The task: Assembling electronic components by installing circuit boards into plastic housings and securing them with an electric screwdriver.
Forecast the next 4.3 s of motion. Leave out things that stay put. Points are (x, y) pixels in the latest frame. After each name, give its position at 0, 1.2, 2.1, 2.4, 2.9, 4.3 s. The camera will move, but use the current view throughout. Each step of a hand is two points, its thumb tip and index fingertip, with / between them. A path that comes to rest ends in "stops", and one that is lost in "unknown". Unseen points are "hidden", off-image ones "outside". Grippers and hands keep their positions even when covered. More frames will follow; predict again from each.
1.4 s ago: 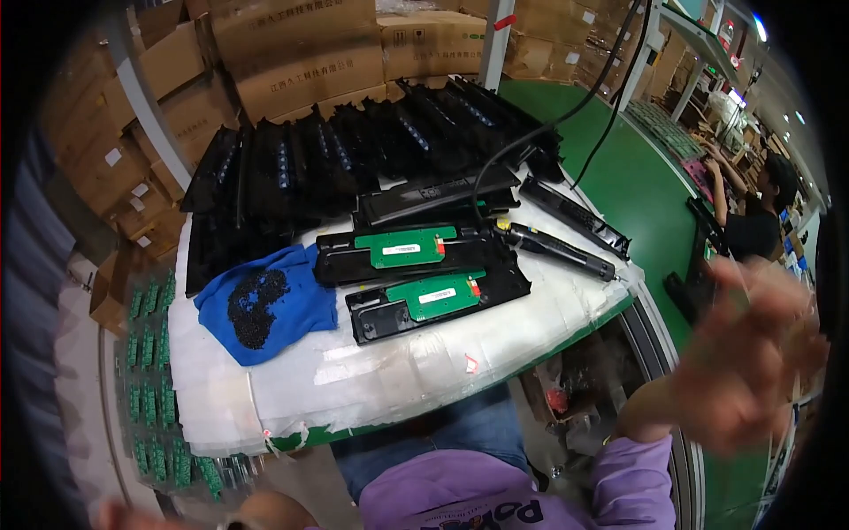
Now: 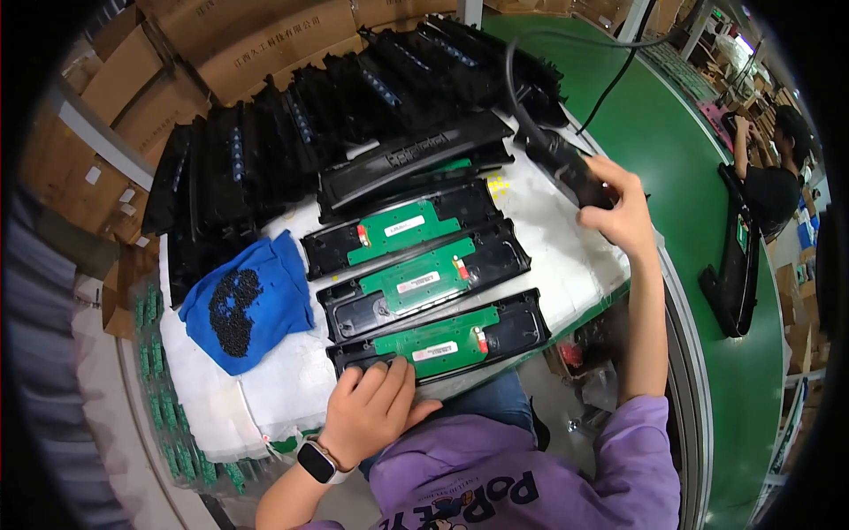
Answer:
black electric screwdriver: (573, 172) (516, 163) (505, 130) (337, 103) (246, 84) (386, 60)
left hand: (419, 395)/(410, 371) (448, 382)/(439, 348) (440, 367)/(454, 332) (415, 362)/(416, 326) (243, 314)/(234, 313) (293, 258)/(303, 262)
right hand: (586, 214)/(574, 163) (603, 161)/(503, 113) (662, 143)/(519, 75) (580, 163)/(506, 125) (320, 155)/(318, 130) (391, 49)/(341, 61)

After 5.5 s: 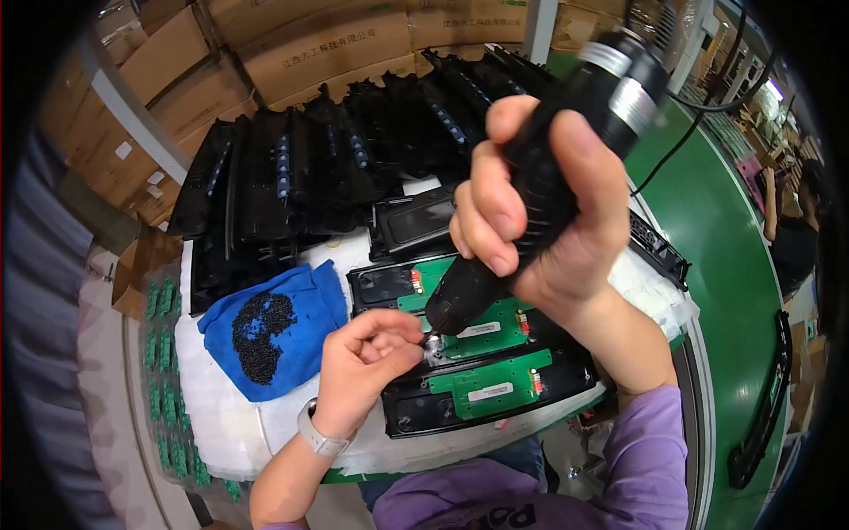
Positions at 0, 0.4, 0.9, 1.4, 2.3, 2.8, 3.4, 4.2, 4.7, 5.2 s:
black electric screwdriver: (544, 185) (486, 170) (471, 183) (456, 189) (530, 248) (561, 224) (576, 231) (542, 205) (511, 195) (482, 218)
left hand: (414, 342)/(413, 326) (366, 313)/(376, 308) (384, 319)/(397, 315) (378, 318)/(391, 316) (375, 323)/(425, 314) (401, 330)/(418, 331) (409, 338)/(422, 333) (412, 350)/(423, 351) (374, 315)/(391, 321) (399, 333)/(406, 321)
right hand: (574, 112)/(482, 124) (435, 192)/(425, 185) (416, 219)/(417, 211) (399, 243)/(414, 242) (602, 260)/(488, 218) (671, 205)/(556, 167) (665, 215)/(542, 177) (570, 136)/(501, 150) (450, 234)/(446, 237) (415, 275)/(426, 257)

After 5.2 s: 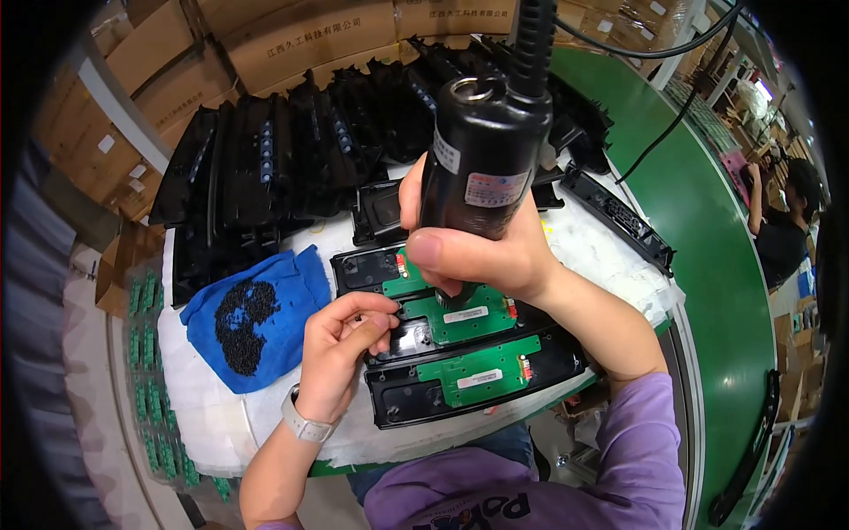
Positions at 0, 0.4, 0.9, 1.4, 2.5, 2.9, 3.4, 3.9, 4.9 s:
black electric screwdriver: (475, 192) (461, 203) (614, 219) (579, 226) (526, 168) (636, 212) (635, 263) (630, 275) (534, 240)
left hand: (386, 317)/(393, 305) (386, 310)/(396, 300) (414, 344)/(421, 332) (425, 360)/(429, 346) (376, 305)/(392, 315) (399, 326)/(403, 317) (419, 346)/(423, 343) (426, 356)/(424, 353) (416, 333)/(422, 324)
right hand: (408, 249)/(417, 233) (401, 271)/(414, 246) (691, 190)/(618, 164) (638, 177)/(562, 182) (470, 192)/(486, 196) (624, 228)/(573, 192) (716, 265)/(642, 215) (718, 286)/(639, 235) (460, 292)/(464, 243)

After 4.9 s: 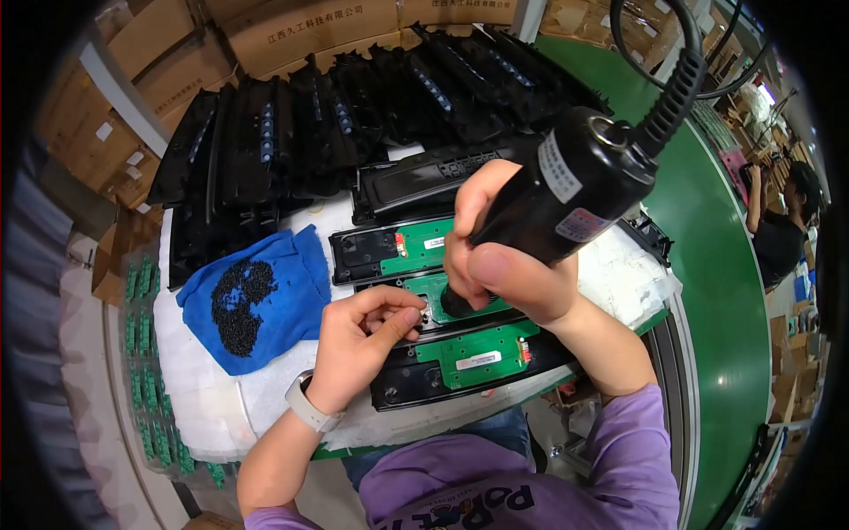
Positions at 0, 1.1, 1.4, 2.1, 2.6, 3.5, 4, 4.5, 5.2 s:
black electric screwdriver: (537, 212) (600, 217) (590, 216) (575, 162) (556, 159) (631, 199) (621, 209) (628, 218) (600, 196)
left hand: (415, 312)/(421, 303) (421, 333)/(425, 316) (426, 339)/(427, 318) (249, 313)/(238, 310) (244, 293)/(240, 295) (438, 309)/(446, 295) (430, 317)/(433, 301) (418, 307)/(421, 299) (404, 318)/(406, 302)
right hand: (463, 261)/(468, 215) (677, 187)/(602, 165) (642, 167)/(587, 158) (520, 178)/(517, 162) (498, 191)/(508, 180) (666, 170)/(629, 145) (657, 179)/(595, 160) (658, 180)/(625, 157) (614, 144)/(567, 159)

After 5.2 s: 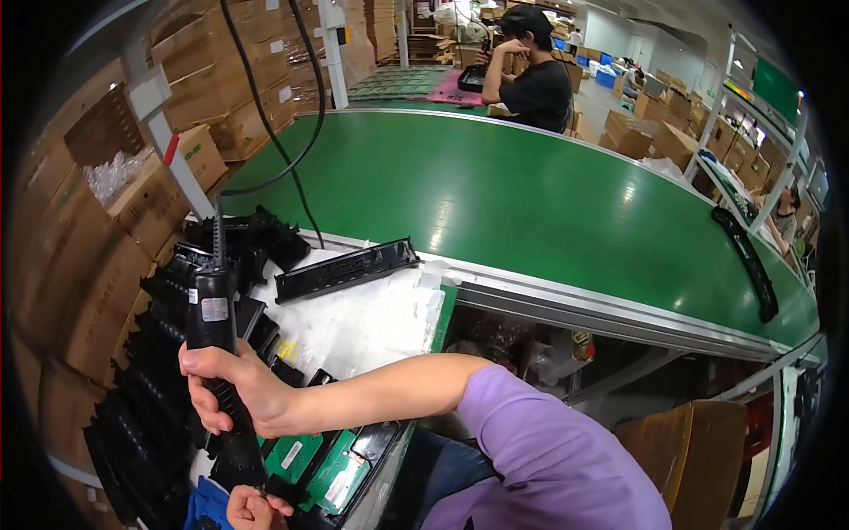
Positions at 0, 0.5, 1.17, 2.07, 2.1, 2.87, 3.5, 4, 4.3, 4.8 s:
black electric screwdriver: (223, 371) (208, 366) (214, 343) (224, 357) (223, 350) (249, 351) (235, 353) (217, 423) (223, 429) (234, 435)
left hand: (260, 498)/(257, 488) (327, 512)/(290, 479) (351, 504)/(309, 471) (348, 497)/(311, 468) (346, 495)/(309, 468) outside outside (259, 486)/(264, 478) (262, 490)/(264, 479) (268, 489)/(272, 478)
right hand: (188, 351)/(193, 376) (180, 395)/(189, 391) (202, 383)/(208, 373) (222, 414)/(220, 388) (221, 407)/(219, 380) (254, 296)/(230, 307) (239, 325)/(220, 332) (222, 399)/(192, 385) (236, 417)/(204, 394) (242, 423)/(219, 399)

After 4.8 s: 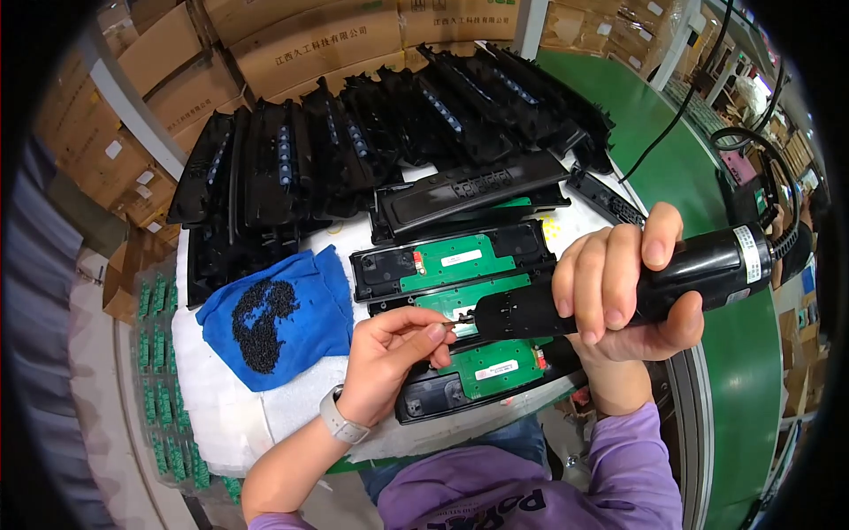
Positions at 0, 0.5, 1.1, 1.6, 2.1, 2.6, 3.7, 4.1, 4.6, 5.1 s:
black electric screwdriver: (630, 291) (627, 286) (583, 236) (543, 230) (636, 273) (621, 273) (601, 215) (582, 221) (645, 264) (614, 283)
left hand: (437, 329)/(448, 321) (448, 342)/(451, 327) (412, 329)/(417, 316) (419, 327)/(425, 318) (424, 338)/(429, 321) (437, 351)/(442, 336) (409, 327)/(411, 313) (412, 325)/(413, 313) (427, 336)/(429, 324) (441, 349)/(436, 335)
right hand: (709, 308)/(660, 251) (701, 295)/(650, 240) (540, 260)/(528, 226) (473, 277)/(488, 246) (700, 278)/(645, 231) (685, 277)/(625, 239) (548, 254)/(544, 227) (520, 269)/(531, 244) (691, 271)/(638, 225) (673, 306)/(615, 252)

